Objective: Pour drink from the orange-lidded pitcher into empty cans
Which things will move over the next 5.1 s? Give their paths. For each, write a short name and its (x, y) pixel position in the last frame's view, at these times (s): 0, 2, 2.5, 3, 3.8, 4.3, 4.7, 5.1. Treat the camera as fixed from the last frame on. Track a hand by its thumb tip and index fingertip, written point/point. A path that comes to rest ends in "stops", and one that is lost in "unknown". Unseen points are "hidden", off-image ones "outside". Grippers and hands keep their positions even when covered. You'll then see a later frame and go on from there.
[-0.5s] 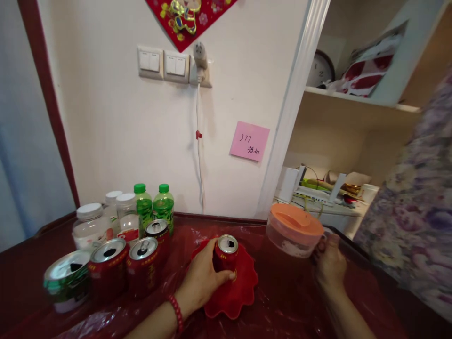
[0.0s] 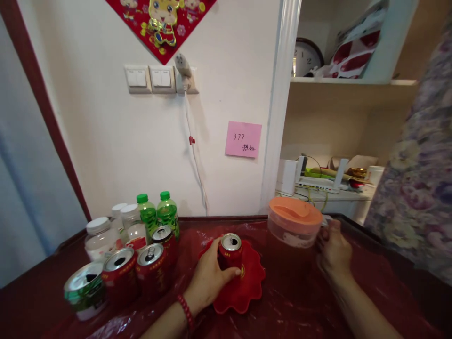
orange-lidded pitcher: (292, 241) hidden (288, 253) (286, 254) (282, 253) stops
left hand: (237, 270)/(229, 237) (239, 273)/(231, 241) (240, 273)/(231, 242) (242, 273)/(231, 241) stops

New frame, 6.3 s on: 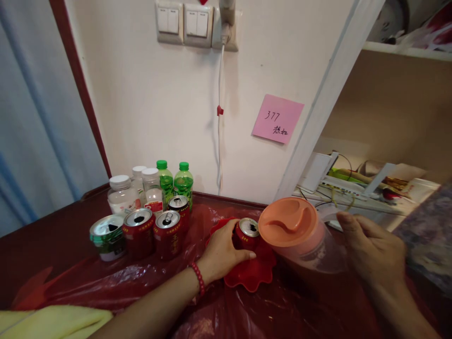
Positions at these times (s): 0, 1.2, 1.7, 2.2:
orange-lidded pitcher: (302, 245) (305, 232) (304, 229) (333, 238)
left hand: (254, 256)/(246, 222) (254, 249)/(245, 220) (254, 249)/(246, 219) (246, 248)/(239, 202)
right hand: (337, 212)/(339, 233) (372, 222)/(349, 240) (379, 224)/(352, 229) (365, 208)/(349, 218)

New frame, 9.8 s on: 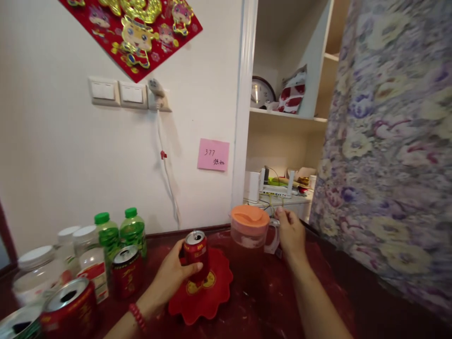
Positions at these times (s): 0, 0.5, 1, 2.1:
orange-lidded pitcher: (249, 242) (248, 241) (248, 241) (244, 252)
red drink can: (196, 255) (199, 265) (199, 269) (209, 257)
left hand: (203, 262)/(195, 241) (203, 272)/(196, 249) stops
right hand: (279, 206)/(278, 210) (278, 224)/(273, 234) (280, 225)/(277, 240) (271, 213)/(279, 230)

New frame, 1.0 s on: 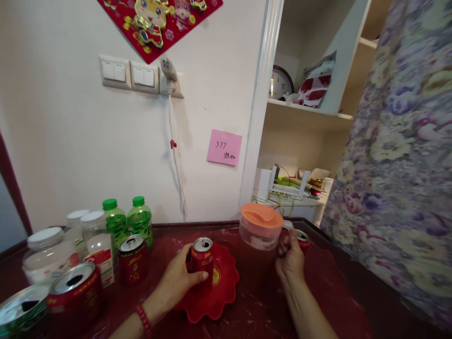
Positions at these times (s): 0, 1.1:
orange-lidded pitcher: (258, 242) (258, 255)
red drink can: (202, 262) (213, 252)
right hand: (293, 228)/(289, 243) (288, 214)/(294, 234)

